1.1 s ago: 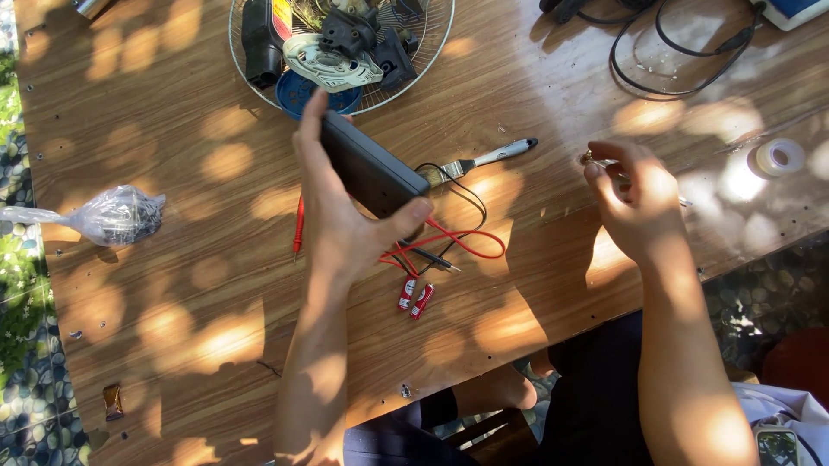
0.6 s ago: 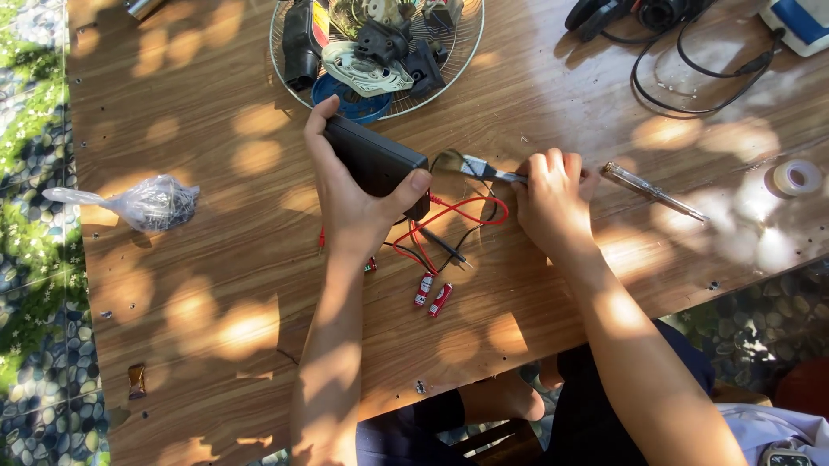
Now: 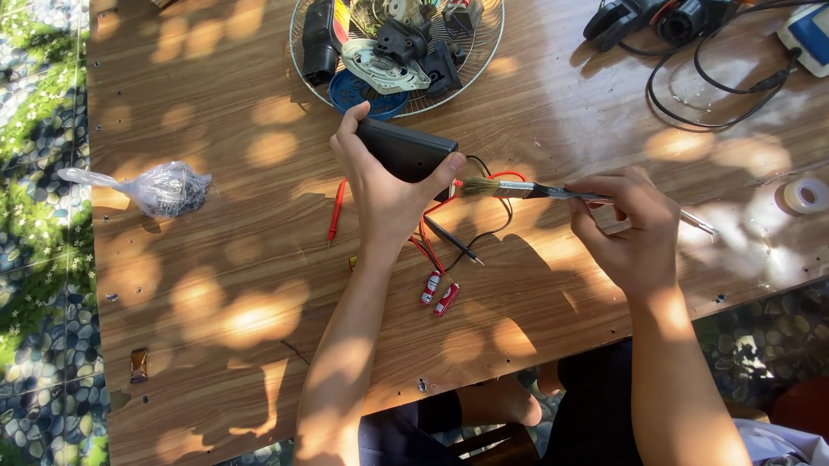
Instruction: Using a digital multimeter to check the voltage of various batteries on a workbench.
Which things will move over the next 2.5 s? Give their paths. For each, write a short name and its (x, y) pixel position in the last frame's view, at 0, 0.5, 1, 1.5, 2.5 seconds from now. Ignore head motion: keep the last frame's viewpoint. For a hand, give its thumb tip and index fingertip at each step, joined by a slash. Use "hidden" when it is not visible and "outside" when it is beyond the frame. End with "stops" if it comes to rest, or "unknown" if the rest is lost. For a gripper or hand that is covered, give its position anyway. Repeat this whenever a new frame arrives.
black digital multimeter: (407, 151) (399, 151) (341, 158) (430, 187) (335, 164)
small paintbrush with grey handle: (538, 190) (578, 153) (541, 197) (548, 203) (548, 203)
red test lead: (425, 230) (464, 190) (441, 223) (513, 274) (449, 208)
black test lead: (499, 220) (505, 212) (489, 187) stops
left hand: (459, 158)/(368, 106) (448, 156)/(358, 104) (389, 193)/(291, 90) (478, 230)/(399, 106) (425, 205)/(264, 94)
right hand: (573, 199)/(571, 186) (594, 176)/(588, 161) (569, 208)/(573, 191) (566, 195)/(575, 184) (738, 156)/(733, 146)

